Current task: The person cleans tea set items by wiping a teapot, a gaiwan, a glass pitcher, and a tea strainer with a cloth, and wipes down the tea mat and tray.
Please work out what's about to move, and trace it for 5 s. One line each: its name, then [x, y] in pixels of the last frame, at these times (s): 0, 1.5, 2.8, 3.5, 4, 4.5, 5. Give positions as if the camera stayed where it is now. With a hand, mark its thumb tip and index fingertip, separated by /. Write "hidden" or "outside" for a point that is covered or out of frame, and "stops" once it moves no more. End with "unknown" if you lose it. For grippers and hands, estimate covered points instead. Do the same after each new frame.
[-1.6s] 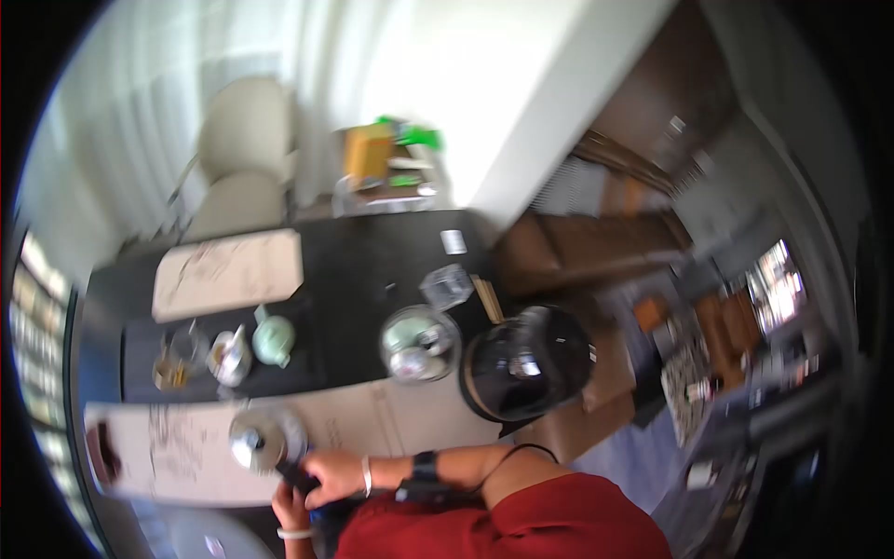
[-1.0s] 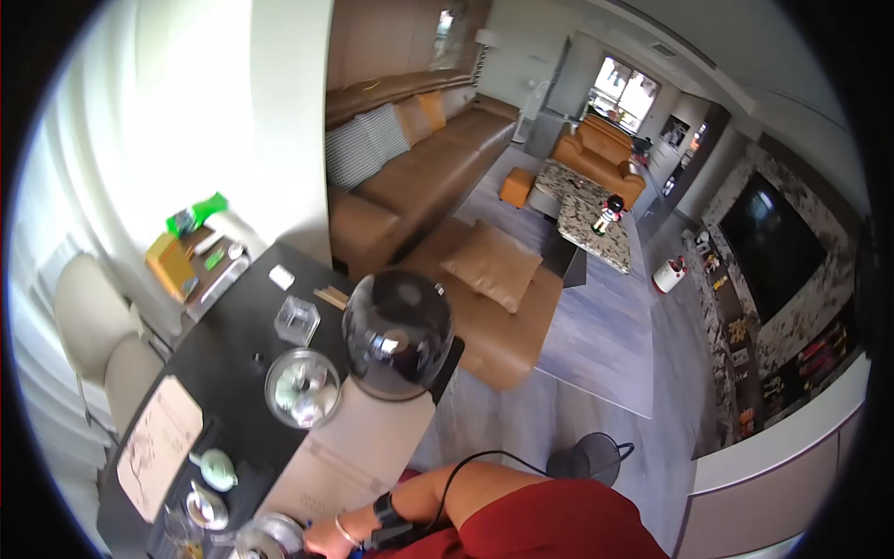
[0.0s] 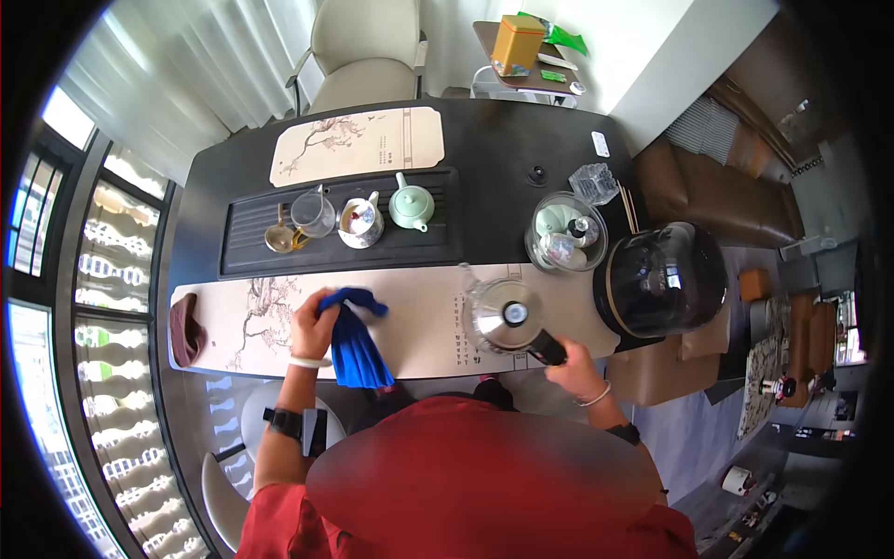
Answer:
glass and steel kettle with black handle: [504, 314] [526, 306] stops
blue cloth: [355, 340] [408, 289] [434, 321] [434, 318] [433, 318] [410, 315] [390, 307]
pale green teapot: [411, 205] [411, 205] [411, 205] [419, 215] [389, 277] [343, 311] [343, 310]
left hand: [339, 309]/[341, 296] [347, 320]/[342, 296] [429, 232]/[413, 193] [426, 238]/[431, 206] [387, 305]/[402, 281] [350, 333]/[339, 292] [350, 335]/[333, 294]
right hand: [548, 367]/[542, 348] [415, 302]/[416, 273] [432, 346]/[422, 326] [436, 351]/[421, 326] [428, 348]/[420, 323] [418, 310]/[410, 293] [364, 335]/[351, 315]

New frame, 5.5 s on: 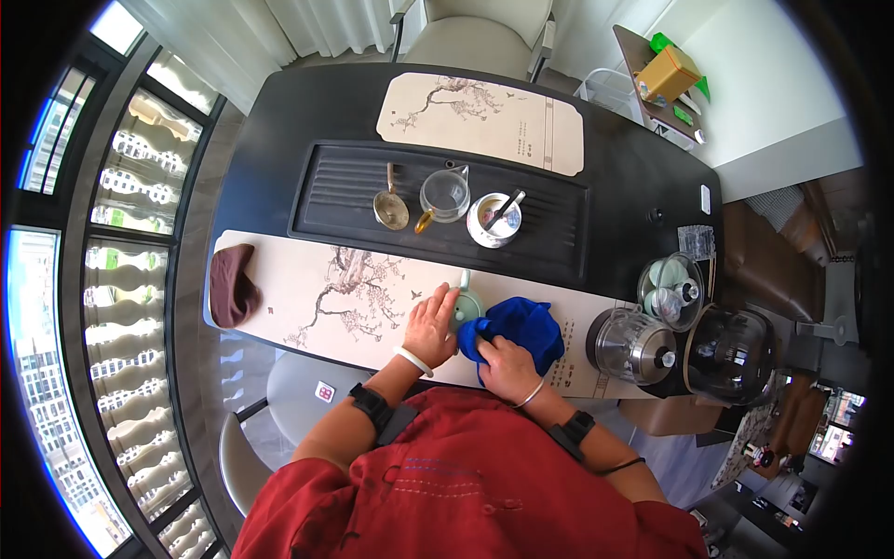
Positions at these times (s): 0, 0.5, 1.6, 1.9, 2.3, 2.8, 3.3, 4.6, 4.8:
blue cloth: [517, 331] [521, 328] [515, 343] [514, 336] [499, 342] [516, 360] [487, 342] [493, 351] [483, 339]
pale green teapot: [462, 309] [462, 309] [462, 310] [460, 309] [457, 317] [451, 297] stops
left hand: [457, 333]/[454, 288] [462, 337]/[455, 289] [461, 336]/[454, 289] [461, 337]/[454, 289] [446, 327]/[447, 292] [426, 315]/[432, 285] [437, 327]/[433, 285] [446, 321]/[444, 280] [448, 322]/[444, 280]
right hand: [486, 357]/[476, 336] [493, 343]/[486, 318] [486, 365]/[479, 347] [488, 335]/[489, 313] [491, 329]/[490, 308] [521, 348]/[525, 320] [470, 317]/[465, 284] [482, 340]/[476, 315] [473, 307]/[479, 272]

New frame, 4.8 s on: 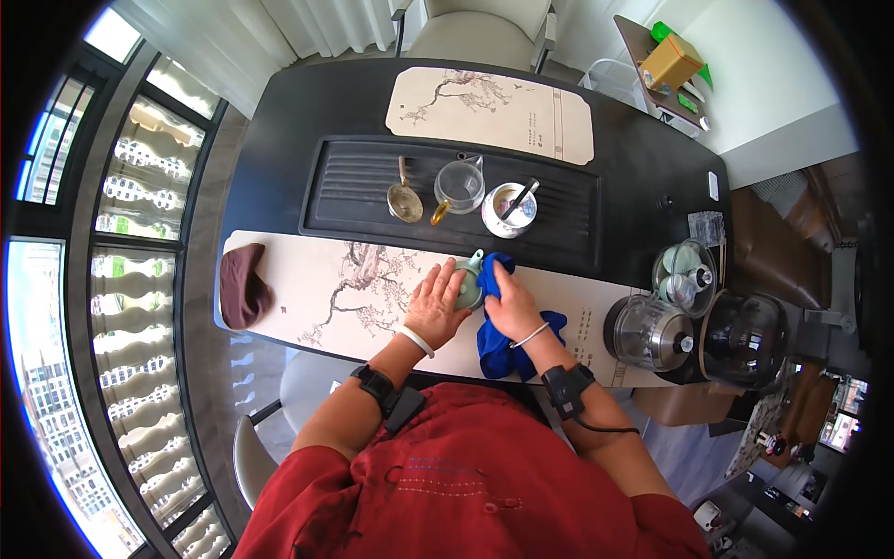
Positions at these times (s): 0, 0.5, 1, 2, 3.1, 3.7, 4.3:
blue cloth: [503, 330] [501, 330] [515, 344] [540, 292] [552, 268] [559, 264] [544, 292]
pale green teapot: [467, 284] [466, 284] [464, 285] [447, 287] hidden [405, 286] [405, 286]
left hand: [467, 314]/[462, 271] [465, 315]/[463, 271] [466, 316]/[463, 270] [447, 307]/[448, 275] [469, 258]/[466, 224] [518, 211]/[514, 201] [485, 253]/[481, 234]
right hand: [491, 298]/[497, 262] [484, 314]/[489, 280] [482, 334]/[488, 301] [561, 242]/[570, 216] [544, 282]/[538, 268] [543, 282]/[540, 266] [513, 209]/[518, 205]

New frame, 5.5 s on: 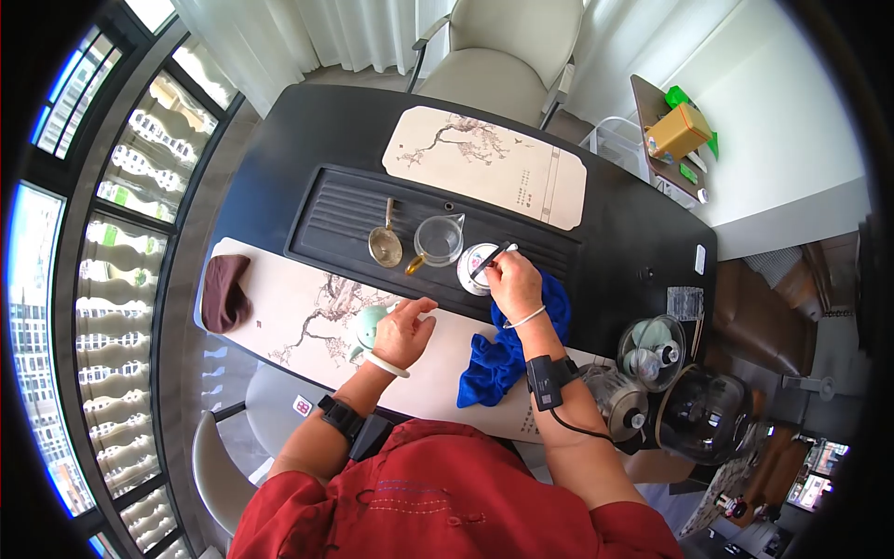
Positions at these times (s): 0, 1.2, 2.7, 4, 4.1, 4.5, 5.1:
left hand: [430, 321]/[432, 307] [479, 287]/[479, 251] [471, 286]/[478, 261] [475, 291]/[479, 258] [476, 292]/[479, 259] [481, 290]/[482, 257] [480, 277]/[477, 259]
right hand: [488, 267]/[492, 265] [501, 288]/[505, 261] [492, 270]/[496, 263] [501, 293]/[499, 266] [504, 290]/[505, 260] [497, 295]/[496, 269] [488, 262]/[493, 260]

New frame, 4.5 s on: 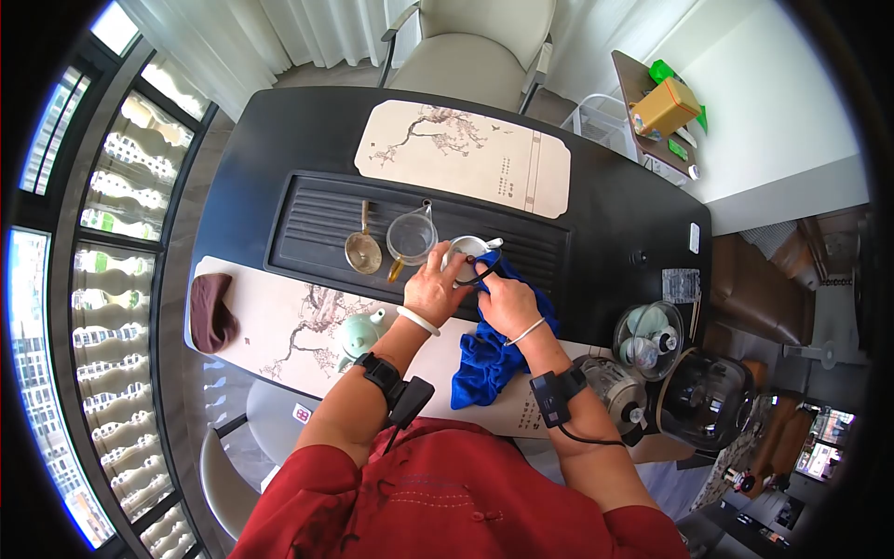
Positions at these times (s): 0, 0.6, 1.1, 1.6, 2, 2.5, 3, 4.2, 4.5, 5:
blue cloth: [492, 347] [489, 355] [489, 355] [494, 345] [495, 360] [496, 359] [498, 359] [507, 352] [503, 363] [506, 361]
white porcelain lid with red knob: [468, 257] [467, 257] [475, 303] [451, 329] [469, 348] hidden hidden [484, 324] [490, 331] [489, 343]
left hand: [465, 289]/[463, 256] [463, 278]/[458, 259] [465, 316]/[472, 298] [447, 338]/[453, 317] [475, 357]/[484, 342] [479, 358]/[486, 346] [482, 357]/[488, 348] [471, 326]/[486, 321] [476, 330]/[495, 332] [478, 335]/[495, 339]
right hand: [482, 294]/[479, 267] [470, 261]/[475, 258] [484, 309]/[486, 301] [502, 328]/[503, 319] [482, 337]/[492, 320] [481, 340]/[490, 329] [480, 345]/[493, 331] [477, 348]/[498, 321] [495, 348]/[494, 336] [496, 353]/[493, 339]

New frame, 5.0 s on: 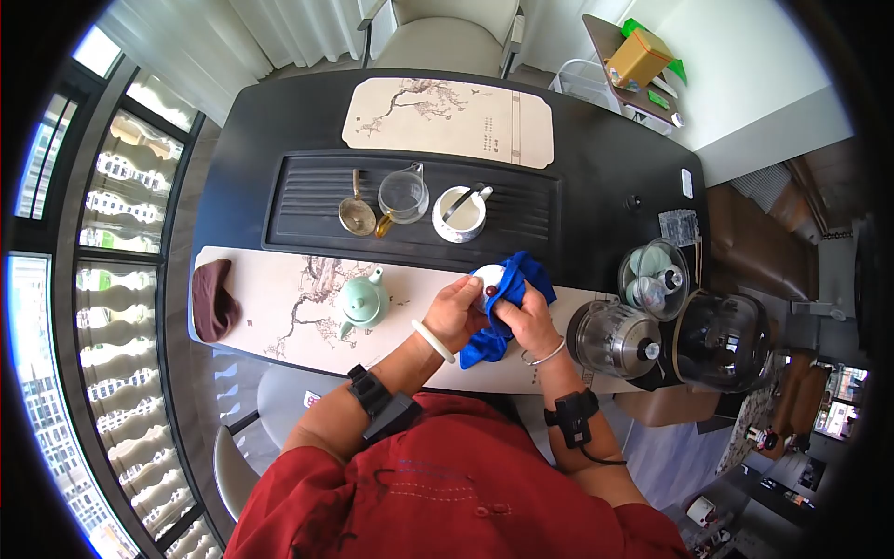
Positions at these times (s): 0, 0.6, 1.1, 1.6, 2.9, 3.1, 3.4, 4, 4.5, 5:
white porcelain lid with red knob: [489, 285] [493, 296] [496, 290] [474, 296] [453, 292] [465, 286] [468, 289] [475, 227] [457, 209] [459, 205]
left hand: [477, 277]/[494, 281] [495, 303]/[500, 295] [494, 298]/[500, 279] [464, 278]/[482, 274] [445, 272]/[461, 282] [467, 277]/[466, 273] [469, 288]/[471, 272] [447, 266]/[445, 251] [411, 275]/[418, 262] [454, 221]/[449, 200]
right hand: [497, 291]/[492, 280] [511, 271]/[505, 279] [515, 275]/[503, 278] [496, 302]/[491, 284] [503, 313]/[504, 298] [477, 303]/[481, 283] [475, 299]/[478, 289] [484, 230]/[486, 221] [463, 214]/[466, 207] [493, 303]/[490, 283]

